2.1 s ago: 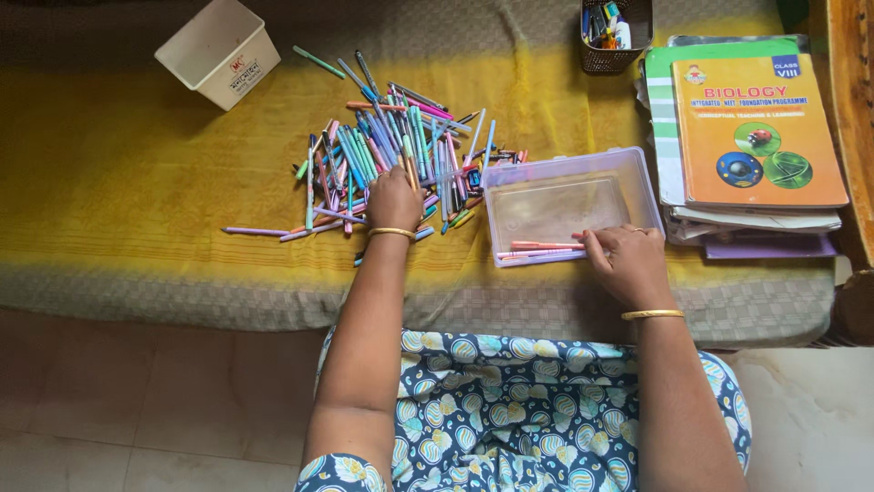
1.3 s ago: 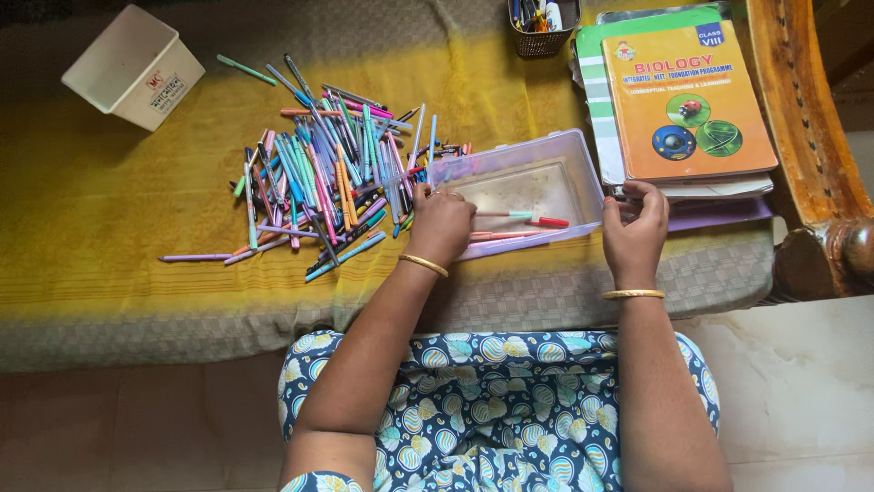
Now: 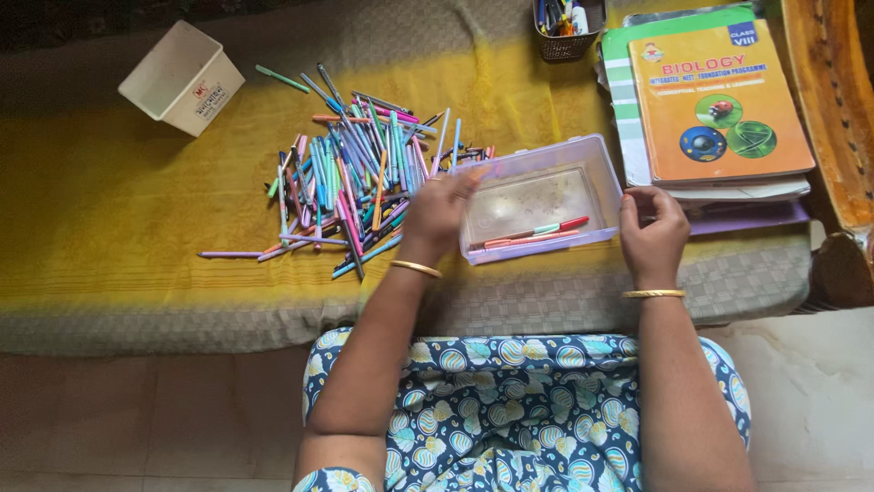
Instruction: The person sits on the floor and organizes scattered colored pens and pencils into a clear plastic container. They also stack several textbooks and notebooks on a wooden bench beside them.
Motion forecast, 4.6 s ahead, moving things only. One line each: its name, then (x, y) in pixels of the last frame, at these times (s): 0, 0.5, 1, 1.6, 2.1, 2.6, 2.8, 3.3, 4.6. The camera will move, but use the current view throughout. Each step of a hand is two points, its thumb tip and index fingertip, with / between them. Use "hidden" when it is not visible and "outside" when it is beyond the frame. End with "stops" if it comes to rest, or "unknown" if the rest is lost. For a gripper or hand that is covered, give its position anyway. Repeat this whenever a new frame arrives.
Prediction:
orange pen: (471, 175) (547, 184) (547, 184) (547, 184) (547, 184) (537, 213) (533, 196) (533, 196) (533, 227)
orange pen: (378, 195) (378, 195) (372, 165) (526, 237) (527, 235) (522, 241) stops
light blue pen: (367, 256) (367, 256) (367, 256) (367, 256) (387, 241) (408, 193) (458, 211) (487, 228) (492, 249)
black patterned pen: hidden hidden hidden hidden hidden hidden hidden (365, 248) (381, 195)
left hand: (471, 186)/(474, 180) (504, 224)/(525, 214) (374, 192)/(368, 190) (505, 233)/(516, 229) (391, 247)/(383, 236) (412, 189)/(400, 177) (447, 210)/(440, 203) (490, 232)/(488, 221) (403, 199)/(389, 198)
right hand: (630, 197)/(632, 195) (602, 207)/(613, 192) (605, 203)/(620, 183) (544, 239)/(551, 230) (551, 237)/(560, 237) (570, 214)/(570, 208) (527, 246)/(528, 220) (521, 237)/(522, 229) (560, 230)/(563, 217)

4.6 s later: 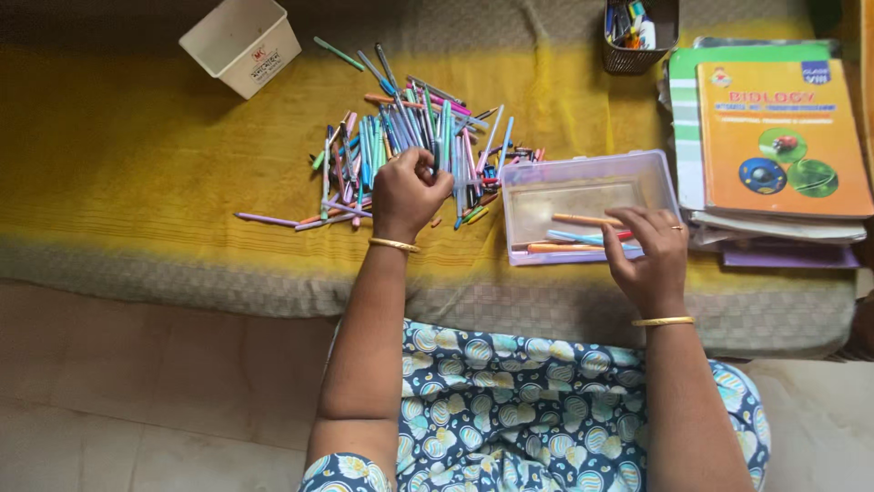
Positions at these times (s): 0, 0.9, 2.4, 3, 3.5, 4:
black patterned pen: (426, 175) (545, 211) hidden hidden hidden hidden
bright pink pen: (395, 196) (395, 196) (552, 213) (554, 234) hidden hidden
left hand: (445, 182)/(430, 180) (525, 199)/(524, 201) (507, 211)/(521, 202) (545, 232)/(541, 223) (532, 236)/(532, 230) (398, 204)/(383, 211)
right hand: (604, 230)/(610, 217) (578, 224)/(569, 212) (566, 222)/(580, 194) (565, 227)/(565, 221) (553, 241)/(556, 232) (560, 232)/(562, 224)

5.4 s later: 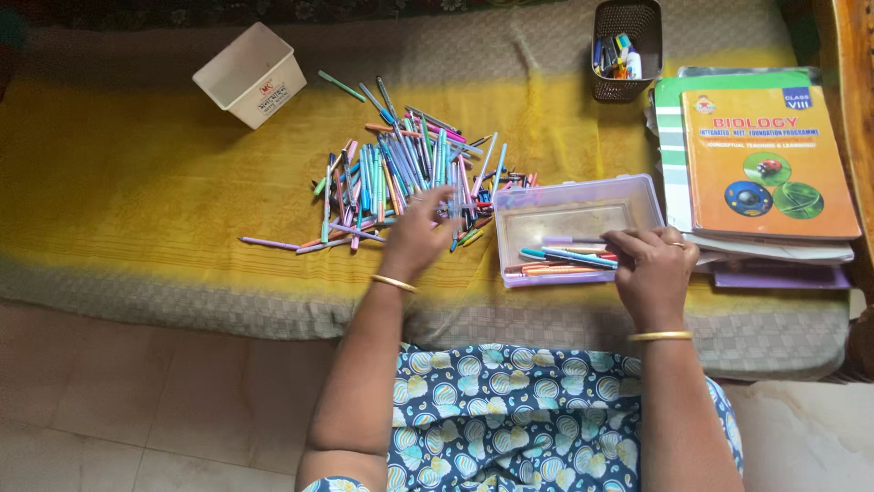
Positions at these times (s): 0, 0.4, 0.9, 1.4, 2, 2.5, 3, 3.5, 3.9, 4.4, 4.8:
dark pen with purple cap: hidden (432, 208) (577, 223) (583, 216) stops
pen with red cap: hidden hidden hidden hidden (570, 246) (567, 228) stops
pale pink pen: hidden hidden hidden hidden (361, 236) (406, 165) (539, 224) (549, 249) hidden hidden hidden
purple pen: hidden hidden hidden (413, 231) (413, 231) (413, 231) (413, 231) (413, 231) (421, 227) (475, 201) (540, 235)
left hand: (458, 223)/(454, 194) (434, 202)/(441, 195) (477, 224)/(494, 211) (423, 197)/(418, 186) (413, 218)/(397, 221) (381, 188)/(380, 190) (500, 223)/(504, 217) (413, 215)/(408, 216) (401, 227)/(400, 227) (445, 221)/(442, 215) (509, 242)/(507, 224)
right hand: (619, 251)/(607, 241) (631, 264)/(605, 249) (588, 242)/(607, 213) (615, 254)/(604, 244) (602, 243)/(604, 242) (614, 224)/(617, 216) (584, 241)/(574, 226) (601, 249)/(586, 240) (589, 250)/(589, 241) (582, 244)/(590, 222) (581, 250)/(568, 233)

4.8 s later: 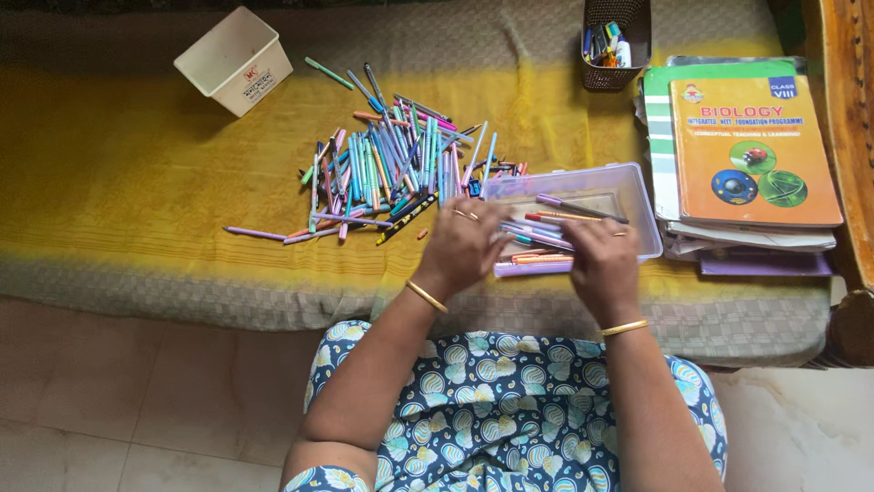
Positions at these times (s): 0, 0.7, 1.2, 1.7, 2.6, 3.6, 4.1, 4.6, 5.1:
purple pen: (535, 227) (564, 231) hidden hidden hidden hidden hidden hidden hidden
pale pink pen: (455, 167) (464, 176) (504, 200) (567, 229) hidden hidden hidden hidden hidden
lavender pen: hidden hidden hidden hidden (450, 178) (548, 228) hidden hidden hidden
gray-blue pen: hidden hidden hidden hidden hidden (436, 165) (452, 169) (554, 222) (555, 229)
left hand: (504, 234)/(503, 216) (475, 199)/(458, 198) (467, 201)/(471, 194) (414, 200)/(410, 194) (433, 202)/(430, 203) (450, 217)/(440, 213) (431, 185)/(429, 186) (501, 214)/(488, 193) (441, 216)/(431, 215)
right hand: (575, 242)/(563, 225) (582, 236)/(584, 229) (576, 235)/(595, 202) (608, 251)/(592, 230) (614, 236)/(598, 222) (588, 245)/(587, 239) (590, 230)/(594, 211) (600, 241)/(589, 227) (597, 243)/(597, 237)

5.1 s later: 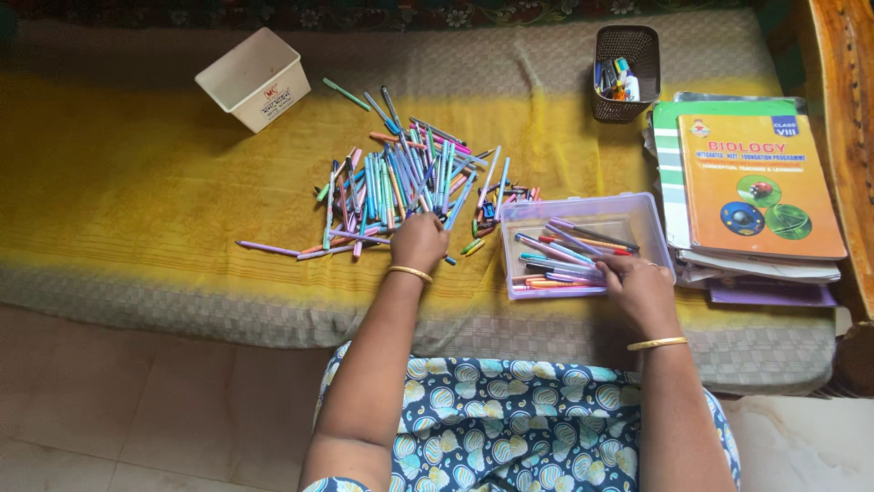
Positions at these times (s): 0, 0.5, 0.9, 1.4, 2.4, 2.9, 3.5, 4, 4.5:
gray-blue pen: (426, 205) (410, 191) (556, 249) (552, 255) hidden hidden hidden hidden hidden
light blue pen: (460, 201) (460, 201) (460, 201) (449, 202) (572, 243) (560, 258) hidden hidden hidden
pale lilac pen: (489, 176) (489, 176) (489, 176) (489, 176) (489, 176) (482, 180) (550, 257) (569, 259) hidden
left hand: (447, 234)/(438, 232) (398, 197)/(398, 200) (523, 240)/(520, 228) (447, 234)/(434, 234) (468, 201)/(465, 198) (471, 200)/(459, 206) (517, 250)/(522, 247) (483, 233)/(481, 224) (561, 287)/(583, 240)
right hand: (600, 267)/(599, 262) (590, 255)/(592, 240) (595, 269)/(585, 249) (597, 264)/(594, 251) (610, 274)/(597, 255) (585, 266)/(584, 256) (569, 271)/(567, 257) (614, 276)/(596, 257) (657, 261)/(668, 255)

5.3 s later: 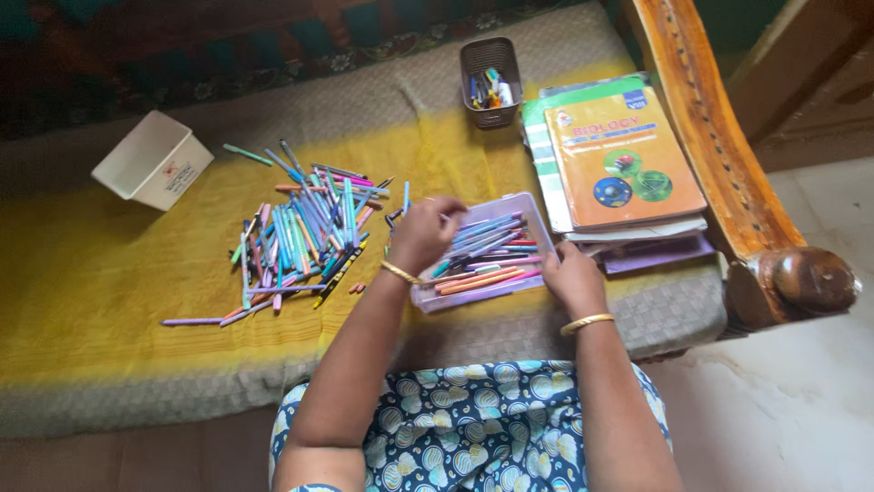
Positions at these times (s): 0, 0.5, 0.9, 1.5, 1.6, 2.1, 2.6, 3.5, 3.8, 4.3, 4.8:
sky blue pen: (406, 200) (403, 200) (414, 220) (487, 257) (487, 257) (487, 257) (487, 257) hidden hidden hidden hidden
teal pen: hidden hidden hidden hidden hidden (360, 214) (485, 248) (470, 253) (471, 256) hidden hidden
aqua pen: hidden hidden hidden hidden hidden hidden hidden (327, 201) (337, 209) (441, 223) (503, 247)
left hand: (457, 217)/(461, 212) (410, 211)/(389, 211) (431, 223)/(433, 217) (461, 251)/(467, 240) (408, 224)/(414, 215) (357, 227)/(349, 231) (460, 246)/(457, 250) (349, 222)/(338, 227) (360, 232)/(346, 232) (399, 238)/(397, 231) (380, 234)/(373, 235)
right hand: (549, 251)/(556, 252) (542, 229)/(550, 233) (545, 238)/(552, 236) (541, 234)/(547, 235) (544, 231)/(549, 233) (557, 221)/(557, 221) (535, 222)/(539, 222) (495, 251)/(494, 243) (503, 246)/(499, 241) (492, 246)/(501, 214) (527, 264)/(513, 251)

